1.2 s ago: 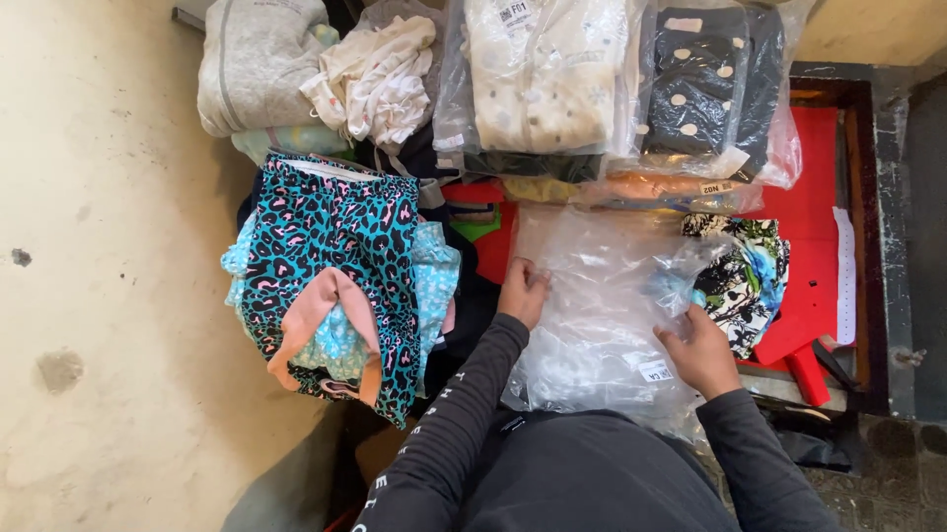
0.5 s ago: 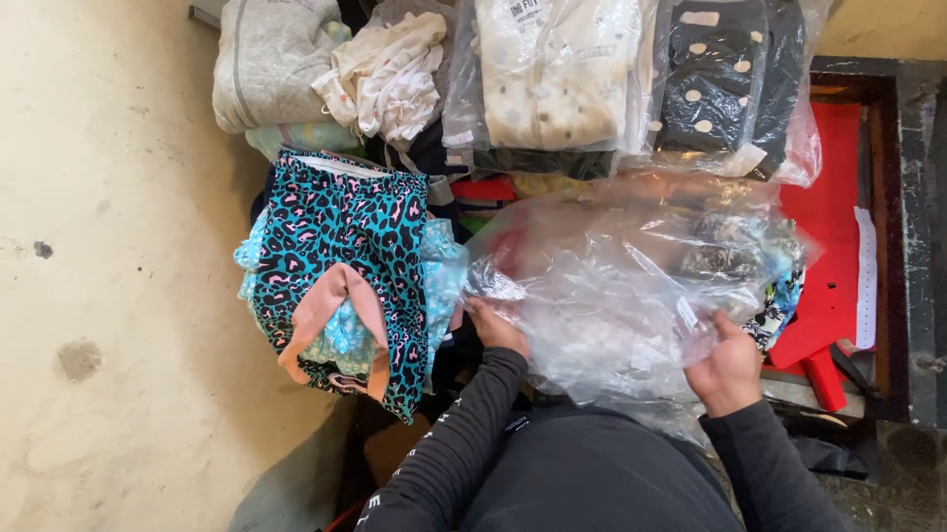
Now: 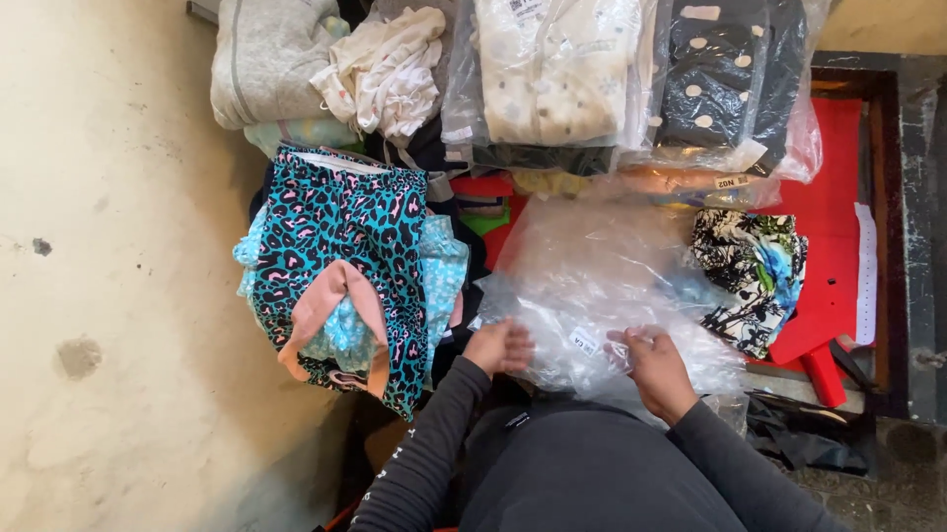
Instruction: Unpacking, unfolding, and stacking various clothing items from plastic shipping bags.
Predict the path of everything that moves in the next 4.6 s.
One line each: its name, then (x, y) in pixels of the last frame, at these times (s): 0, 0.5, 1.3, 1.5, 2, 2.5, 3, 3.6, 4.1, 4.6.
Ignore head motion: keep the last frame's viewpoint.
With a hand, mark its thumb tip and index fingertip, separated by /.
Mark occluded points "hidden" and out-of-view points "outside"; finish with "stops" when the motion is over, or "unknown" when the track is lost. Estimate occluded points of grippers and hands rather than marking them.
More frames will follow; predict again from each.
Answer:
clear plastic bag with white label: (610, 328) (598, 306) (610, 303) (627, 296) stops
black, white and blue floral shorts: (752, 281) (752, 281) (742, 260) (781, 237) (603, 278) (598, 275) (601, 300) (624, 319) (622, 295) (585, 294)
left hand: (510, 327)/(521, 340) (525, 290)/(524, 246) (515, 293)/(500, 271) (525, 294)/(510, 269) (554, 284)/(524, 251) (578, 287)/(551, 262) (587, 290)/(582, 277) (586, 293)/(587, 269) (579, 302)/(566, 277) (515, 312)/(519, 280)
right hand: (629, 327)/(635, 328) (667, 304)/(683, 292) (720, 291)/(716, 277) (740, 278)/(743, 261) (600, 332)/(594, 310) (624, 292)/(639, 273) (612, 317)/(606, 304) (618, 301)/(625, 277) (652, 290)/(655, 275) (636, 318)/(631, 297)

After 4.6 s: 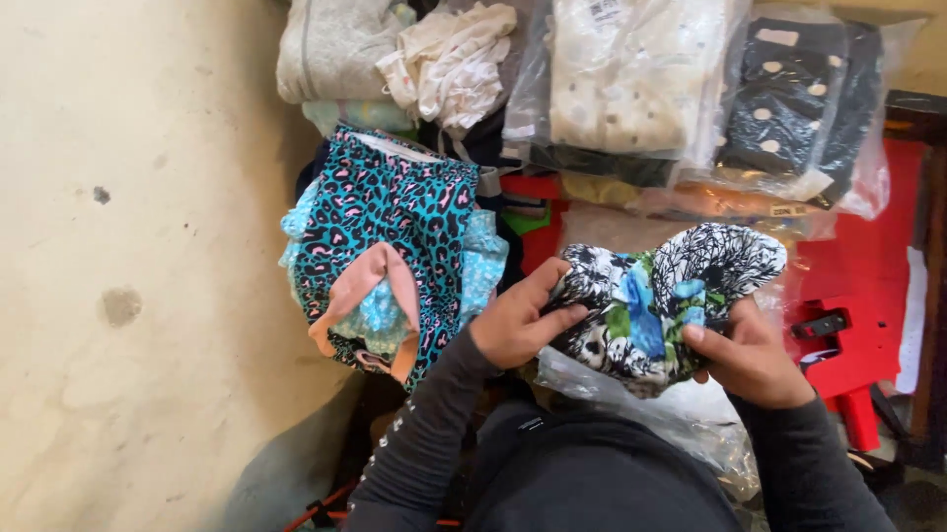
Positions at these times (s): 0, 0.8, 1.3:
black, white and blue floral shorts: (654, 307) (406, 236) (391, 232)
left hand: (576, 317)/(584, 285) (352, 268)/(335, 270) (429, 268)/(395, 236)
right hand: (693, 337)/(688, 316) (460, 292)/(465, 289) (519, 314)/(519, 293)

